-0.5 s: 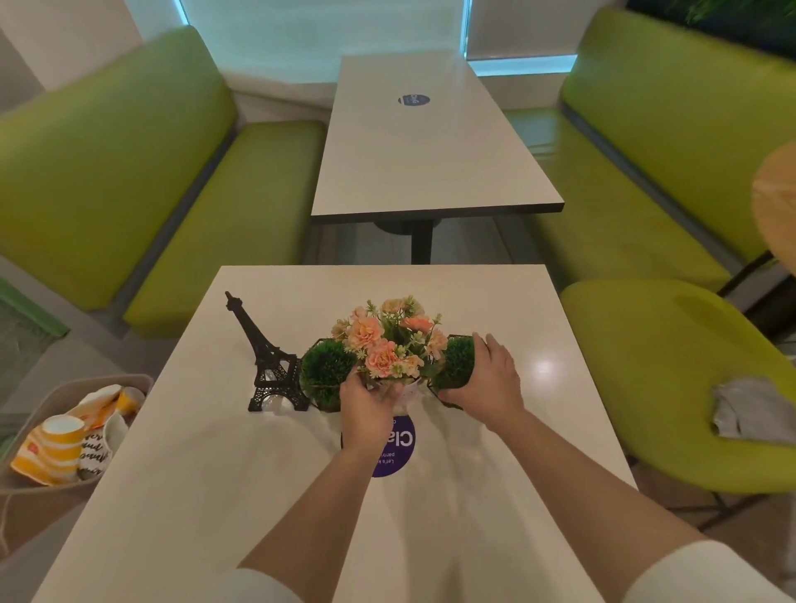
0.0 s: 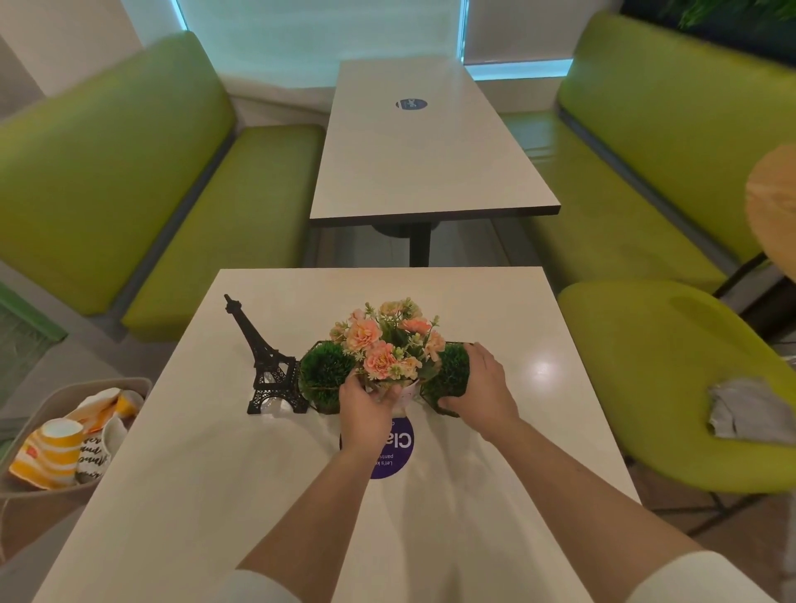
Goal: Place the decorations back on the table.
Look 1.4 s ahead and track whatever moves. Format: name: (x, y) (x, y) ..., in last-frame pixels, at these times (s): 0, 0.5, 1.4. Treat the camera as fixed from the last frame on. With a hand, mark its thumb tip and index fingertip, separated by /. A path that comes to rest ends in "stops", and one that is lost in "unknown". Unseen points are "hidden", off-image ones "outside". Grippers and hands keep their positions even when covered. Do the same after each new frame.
left hand: (398, 385)/(377, 369) (342, 387)/(314, 388) (349, 387)/(301, 386)
right hand: (432, 402)/(460, 348) (433, 380)/(465, 336) (433, 389)/(466, 348)

